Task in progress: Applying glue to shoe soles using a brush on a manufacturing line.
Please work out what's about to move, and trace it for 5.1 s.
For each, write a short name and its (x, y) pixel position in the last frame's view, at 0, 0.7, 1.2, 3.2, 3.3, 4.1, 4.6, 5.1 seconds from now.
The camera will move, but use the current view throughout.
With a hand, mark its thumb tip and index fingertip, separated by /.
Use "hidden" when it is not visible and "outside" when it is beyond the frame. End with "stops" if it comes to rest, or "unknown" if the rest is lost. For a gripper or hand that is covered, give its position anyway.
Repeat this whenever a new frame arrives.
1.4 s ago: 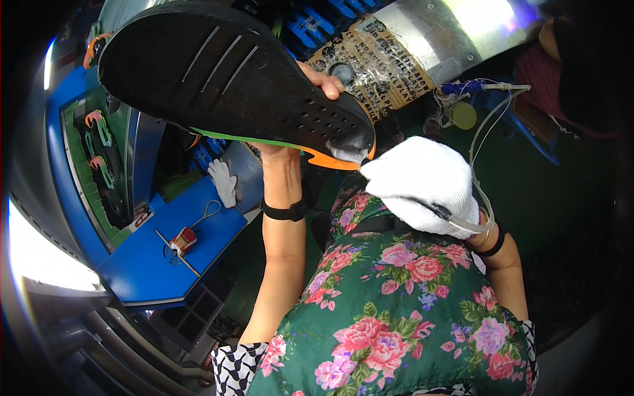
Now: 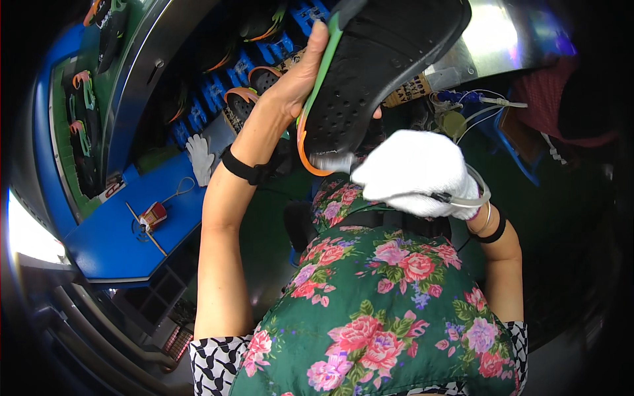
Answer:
black shoe sole with orange and green trim: (371, 69) (354, 73) (340, 87) (325, 38) (320, 36) (301, 37) (292, 39) (303, 40)
glue brush with feed tube: (355, 166) (371, 128) (378, 93) (343, 77) (336, 82) (352, 111) (353, 124) (361, 156)
left hand: (308, 22)/(380, 52) (308, 34)/(371, 59) (333, 90)/(363, 92) (293, 62)/(368, 36) (293, 62)/(367, 35) (275, 51)/(352, 20) (258, 52)/(339, 11) (240, 70)/(358, 26)
right hand: (385, 203)/(370, 192) (400, 141)/(396, 131) (398, 111)/(391, 102) (369, 129)/(358, 108) (364, 136)/(352, 117) (382, 149)/(371, 135) (369, 163)/(362, 157) (390, 180)/(385, 172)

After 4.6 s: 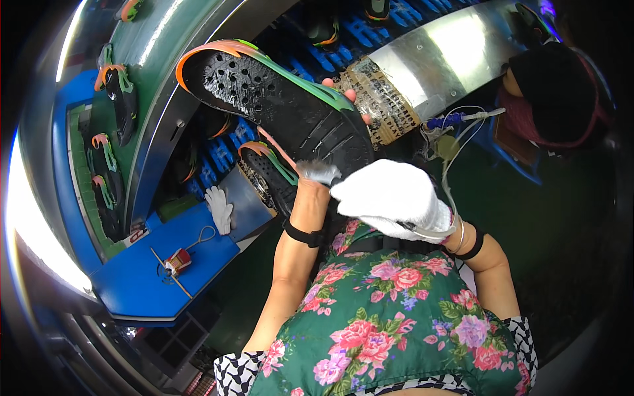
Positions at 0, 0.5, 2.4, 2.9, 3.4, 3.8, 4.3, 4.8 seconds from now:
black shoe sole with orange and green trim: (282, 109) (291, 111) (361, 110) (350, 123) (314, 94) (284, 101) (255, 118) (232, 140)
glue brush with feed tube: (337, 180) (345, 206) (345, 177) (391, 50) (337, 207) (419, 168) (426, 151) (421, 143)
left hand: (257, 123)/(317, 77) (244, 142)/(335, 87) (308, 100)/(349, 101) (318, 115)/(372, 118) (271, 103)/(334, 94) (249, 133)/(288, 101) (225, 160)/(255, 125) (198, 197)/(262, 140)
right hand: (354, 209)/(346, 207) (372, 221)/(365, 217) (372, 203)/(357, 197) (408, 79)/(394, 65) (362, 220)/(353, 213) (440, 171)/(442, 164) (441, 153)/(441, 141) (435, 145)/(432, 134)

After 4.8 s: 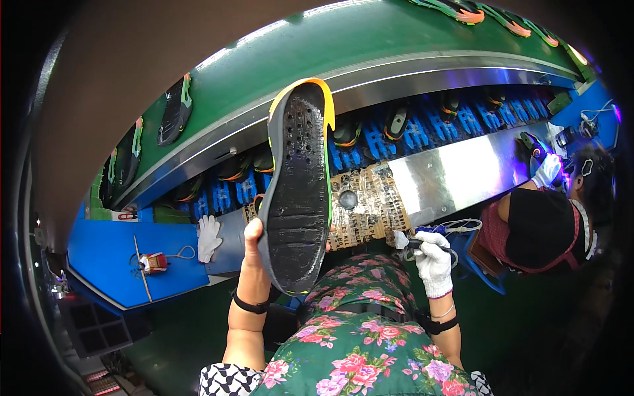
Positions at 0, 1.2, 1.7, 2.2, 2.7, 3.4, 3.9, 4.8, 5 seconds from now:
black shoe sole with orange and green trim: (299, 188) (217, 89) (193, 94) stops
black shoe sole with orange and green trim: (451, 10) (451, 10) (451, 10) (451, 10) outside (312, 148) (333, 206) (321, 199) (317, 201)
glue brush with feed tube: (414, 243) (400, 240) (423, 233) (467, 240) (467, 233) (396, 206) (349, 199) (306, 204) (316, 199)
left hand: (246, 216)/(305, 199) (190, 110)/(225, 89) (306, 72)/(323, 65) (438, 22)/outside (368, 10)/(364, 15) (300, 171)/(308, 157) (287, 215)/(337, 193) (287, 218)/(328, 204) (284, 216)/(338, 205)
right hand: (424, 247)/(424, 238) (411, 242)/(410, 233) (434, 240)/(439, 229) (474, 252)/(481, 247) (476, 245)/(483, 236) (414, 225)/(408, 220) (366, 223)/(369, 217) (321, 258)/(315, 230) (320, 260)/(317, 222)

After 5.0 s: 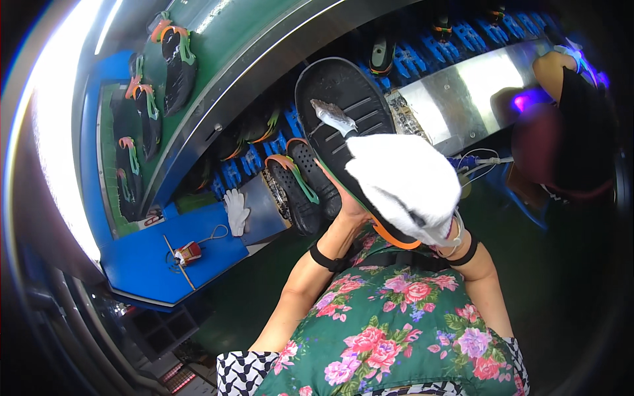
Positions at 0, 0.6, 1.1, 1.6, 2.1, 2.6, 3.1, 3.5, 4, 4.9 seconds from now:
black shoe sole with orange and green trim: (352, 139) (349, 136) (345, 135) (339, 133) (340, 128) (346, 125) (347, 122) (345, 120) (340, 118) (331, 118)
glue brush with feed tube: (353, 135) (358, 151) (350, 180) (366, 179) (365, 196) (375, 201) (384, 196) (384, 200) (389, 201) (365, 213)
left hand: (316, 166)/(373, 140) (318, 161)/(369, 145) (310, 162)/(384, 161) (294, 152)/(370, 147) (279, 154)/(355, 126) (290, 147)/(353, 127) (289, 141)/(351, 125) (292, 147)/(349, 127) (298, 155)/(353, 128) (296, 152)/(349, 122)
right hand: (371, 201)/(360, 160) (377, 199)/(360, 177) (371, 209)/(356, 198) (379, 218)/(370, 200) (383, 224)/(374, 213) (393, 221)/(388, 212) (399, 217)/(398, 211) (398, 226)/(395, 220) (404, 223)/(399, 215) (386, 245)/(374, 236)

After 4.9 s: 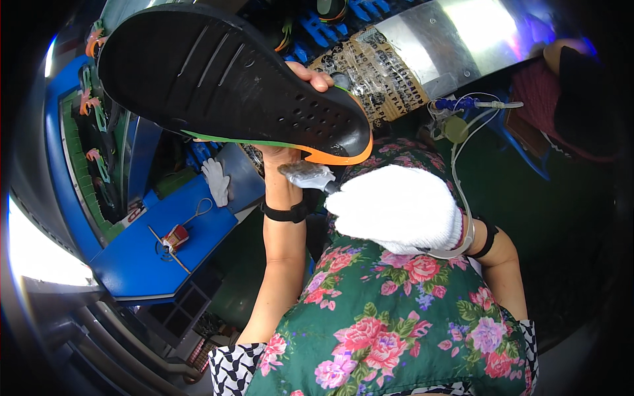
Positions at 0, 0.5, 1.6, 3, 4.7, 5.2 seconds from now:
black shoe sole with orange and green trim: (230, 84) (233, 89) (235, 93) (305, 89) (361, 97) (356, 96)
glue brush with feed tube: (332, 186) (351, 177) (365, 164) (358, 199) (382, 97) (400, 118)
left hand: (232, 125)/(299, 71) (231, 132)/(301, 76) (252, 116)/(295, 77) (230, 95)/(334, 58) (340, 92)/(373, 86) (296, 103)/(347, 84)
right hand: (363, 222)/(344, 217) (373, 218)/(356, 215) (386, 192)/(378, 184) (387, 224)/(371, 216) (406, 113)/(393, 96) (415, 150)/(412, 141)

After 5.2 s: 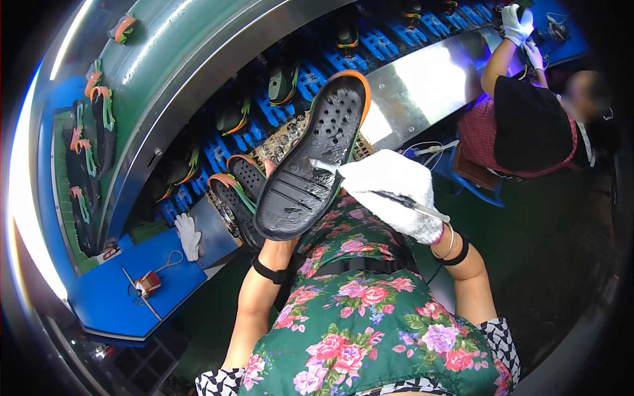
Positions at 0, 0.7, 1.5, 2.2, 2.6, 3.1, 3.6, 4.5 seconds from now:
black shoe sole with orange and green trim: (312, 158) (317, 155) (299, 142) (266, 141) (256, 148) (256, 146) (263, 146) (327, 146)
glue brush with feed tube: (342, 171) (309, 123) (297, 156) (288, 196) (296, 218) (310, 199) (307, 239) (316, 243)
left hand: (264, 164)/(305, 149) (280, 172)/(329, 151) (280, 165)/(331, 155) (242, 159)/(305, 127) (234, 161)/(291, 125) (228, 158)/(296, 125) (228, 164)/(297, 122) (271, 152)/(303, 148)
right hand: (355, 195)/(351, 188) (343, 187)/(328, 164) (317, 199)/(300, 182) (315, 213)/(297, 209) (321, 238)/(305, 234) (327, 223)/(316, 217) (336, 254)/(323, 248) (338, 255)/(324, 256)

